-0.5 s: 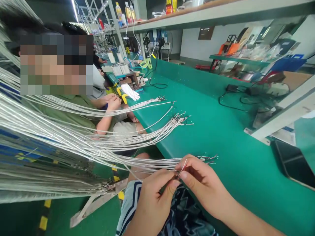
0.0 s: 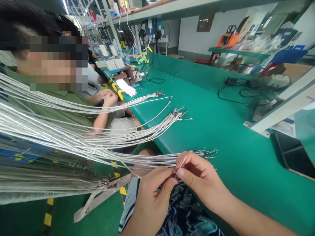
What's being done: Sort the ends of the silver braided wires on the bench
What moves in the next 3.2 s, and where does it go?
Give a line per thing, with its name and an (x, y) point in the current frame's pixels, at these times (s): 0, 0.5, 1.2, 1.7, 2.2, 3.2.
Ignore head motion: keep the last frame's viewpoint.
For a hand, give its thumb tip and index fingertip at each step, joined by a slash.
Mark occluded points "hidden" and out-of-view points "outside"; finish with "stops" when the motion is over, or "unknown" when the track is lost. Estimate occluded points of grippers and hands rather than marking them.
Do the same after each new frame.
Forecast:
silver braided wire: (175, 173) (177, 175) (179, 171) (180, 168) (179, 173) (179, 187)
left hand: (176, 178)/(183, 180) (178, 179)/(179, 192) unknown

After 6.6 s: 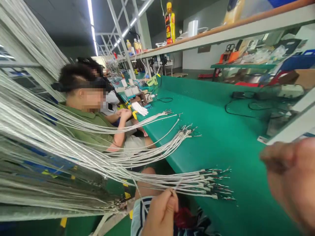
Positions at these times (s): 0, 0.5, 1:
silver braided wire: (172, 192) (169, 207) (156, 195)
left hand: (174, 193)/(176, 215) (171, 205)/(175, 229) (161, 190)/(176, 181)

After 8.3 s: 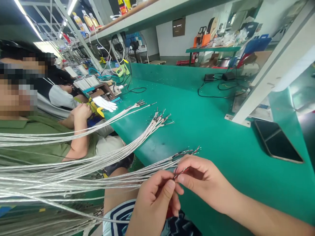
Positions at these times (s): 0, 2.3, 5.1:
silver braided wire: (174, 178) (168, 182) hidden
left hand: (176, 177)/(180, 187) (169, 179)/(171, 189) unknown
right hand: (177, 175)/(179, 179) (183, 169)/(181, 170) unknown

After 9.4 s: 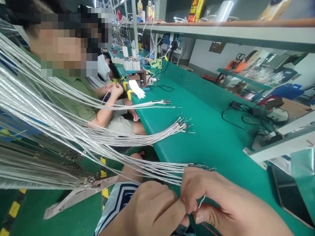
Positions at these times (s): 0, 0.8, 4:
silver braided wire: (188, 215) (182, 202) (162, 172)
left hand: (189, 215)/(183, 208) (174, 199)/(180, 204) (161, 169)/(167, 175)
right hand: (192, 217)/(194, 216) (205, 194)/(225, 189) (208, 163)/(209, 155)

